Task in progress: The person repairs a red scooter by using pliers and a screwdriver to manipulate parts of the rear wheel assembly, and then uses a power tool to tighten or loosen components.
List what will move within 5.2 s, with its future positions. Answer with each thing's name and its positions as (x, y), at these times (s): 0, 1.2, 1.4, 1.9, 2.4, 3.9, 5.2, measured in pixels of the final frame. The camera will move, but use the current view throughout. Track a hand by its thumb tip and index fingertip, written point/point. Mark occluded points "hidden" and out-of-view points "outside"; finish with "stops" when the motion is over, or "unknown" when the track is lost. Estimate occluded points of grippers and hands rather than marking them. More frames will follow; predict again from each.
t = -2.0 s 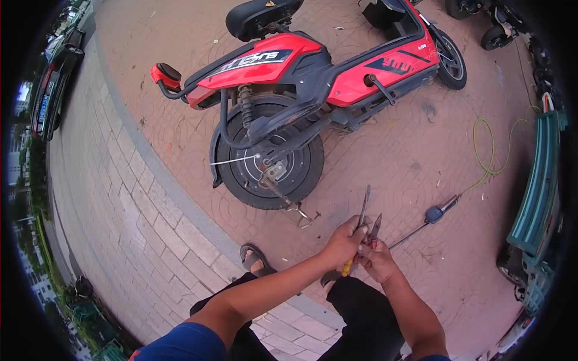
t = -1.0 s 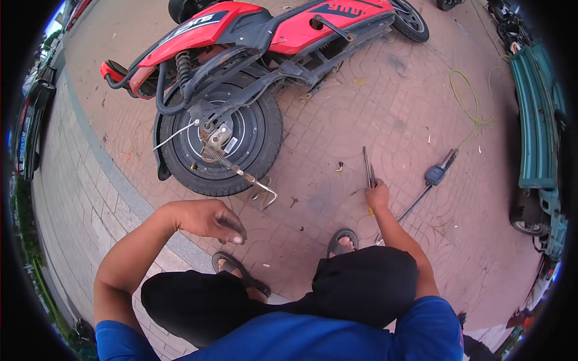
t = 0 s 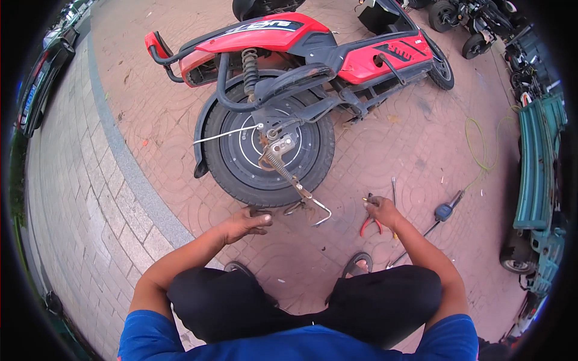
red-handled needle-nose pliers: (371, 219) (371, 219) (371, 219) (371, 219) (371, 219) (370, 213) (319, 168)
left hand: (270, 219)/(271, 213) (332, 153)/(316, 145) (329, 151)/(313, 142) (331, 150)/(315, 143) (330, 152)/(314, 145) (322, 152)/(309, 143) (322, 157)/(315, 155)
right hand: (366, 208)/(370, 201) (309, 152)/(305, 155) (309, 150)/(307, 153) (308, 152)/(306, 155) (308, 154)/(305, 153) (359, 211)/(375, 209) (318, 177)/(314, 173)

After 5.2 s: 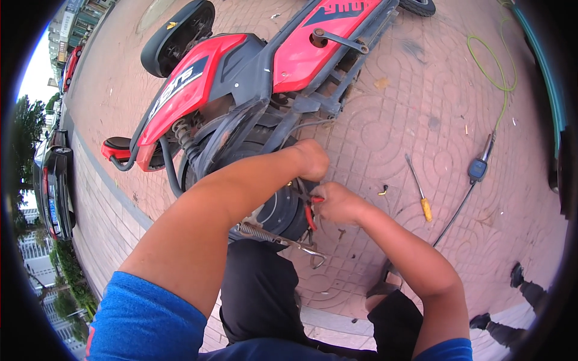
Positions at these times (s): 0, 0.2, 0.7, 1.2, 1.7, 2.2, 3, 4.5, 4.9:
red-handled needle-nose pliers: (308, 201) (305, 205) (310, 204) (314, 201) (310, 200) (310, 201) (383, 235) (312, 200) (311, 209)
worn angled brass valve stem: (290, 184) (290, 184) (290, 184) (289, 185) (289, 186) (288, 187) (374, 214) stops
right hand: (314, 205)/(311, 198) (313, 212)/(307, 199) (322, 215)/(314, 209) (319, 207)/(316, 207) (307, 205)/(309, 216) (308, 210)/(319, 216) (384, 247)/(387, 247) (307, 209)/(312, 215) (310, 222)/(315, 230)

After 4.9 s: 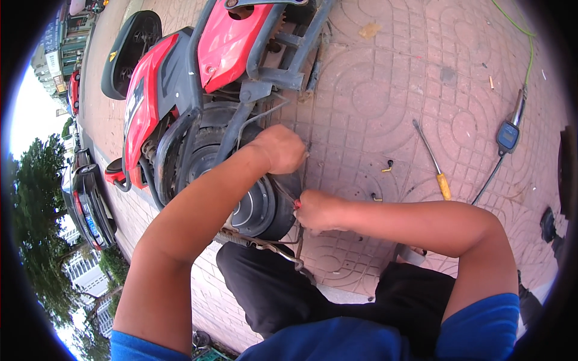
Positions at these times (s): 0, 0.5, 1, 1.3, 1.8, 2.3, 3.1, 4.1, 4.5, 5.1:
yellow-handled screwdriver: (434, 161) (434, 161) (434, 161) (434, 161) (434, 161) (434, 161) (434, 161) (428, 191) (327, 200) (324, 185)
red-handled needle-nose pliers: (294, 202) (294, 196) (296, 195) (297, 192) (318, 194) (339, 197) (434, 126) stops
right hand: (297, 215)/(305, 222) (283, 200)/(296, 211) (291, 205)/(305, 211) (305, 204)/(314, 204) (314, 191)/(317, 190) (340, 204)/(352, 207) (408, 174)/(413, 160) (434, 218)/(433, 207) (362, 217)/(356, 209) (349, 194)/(341, 177)

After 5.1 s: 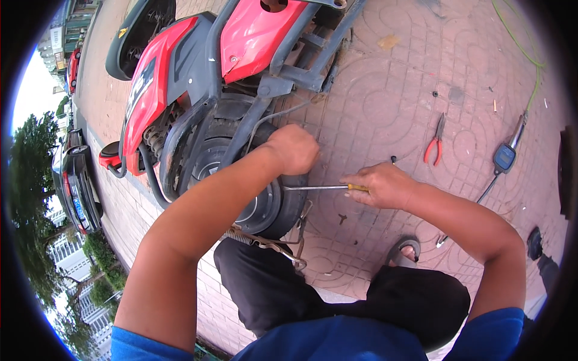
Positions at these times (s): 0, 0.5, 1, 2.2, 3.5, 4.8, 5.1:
angled brass valve stem with black rubber base: (394, 160) (394, 160) (394, 160) (394, 160) (393, 159) (283, 185) hidden
left hand: (317, 158)/(300, 159) (315, 160)/(296, 159) (309, 165)/(290, 163) (331, 181)/(329, 181) (338, 179)/(337, 179) stops
right hand: (353, 198)/(346, 181) (340, 187)/(349, 175) (335, 185)/(338, 168) (337, 179)/(333, 154) (386, 155)/(392, 149) (289, 186)/(296, 184) (290, 183)/(293, 181)

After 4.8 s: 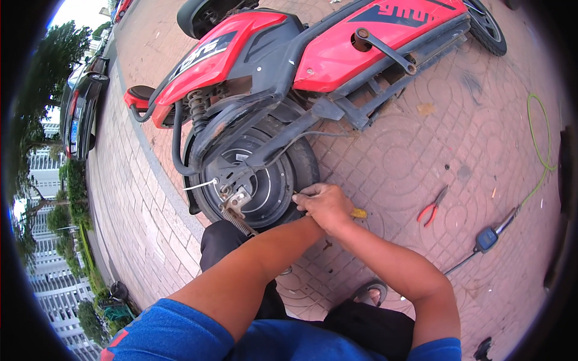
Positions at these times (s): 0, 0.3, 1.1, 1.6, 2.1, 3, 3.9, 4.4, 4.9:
angled brass valve stem with black rubber base: (295, 195) hidden hidden (288, 190) stops
right hand: (298, 197)/(304, 198) (299, 196)/(301, 195) (300, 198)/(302, 192) (300, 194)/(305, 188) (299, 193)/(300, 191) (288, 187)/(296, 195) (302, 193)/(310, 188) (301, 189)/(307, 185) (427, 208)/(443, 207)

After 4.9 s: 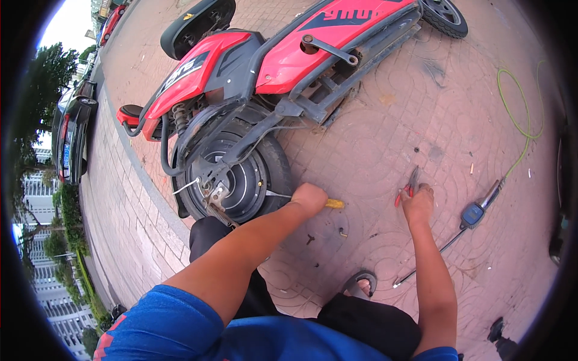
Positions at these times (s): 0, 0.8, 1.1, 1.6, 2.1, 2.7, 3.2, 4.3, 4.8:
yellow-handled screwdriver: (305, 199) (317, 202) (323, 201) stops
red-handled needle-nose pliers: (411, 188) (299, 186) (291, 183) (293, 178) (290, 180) (289, 186) (285, 187) (287, 193) (285, 192)
left hand: (317, 201)/(315, 202) (337, 201)/(336, 199) (342, 190)/(342, 182) (340, 188)/(343, 178) (337, 192)/(335, 175) (334, 206)/(338, 193) (336, 202)/(339, 190) (339, 203)/(341, 194) (340, 204)/(341, 197)
right hand: (404, 192)/(420, 189) (310, 195)/(319, 189) (303, 186)/(307, 180) (304, 186)/(310, 177) (296, 190)/(304, 183) (295, 201)/(303, 202) (299, 198)/(302, 199) (299, 205)/(303, 201) (299, 200)/(302, 197)

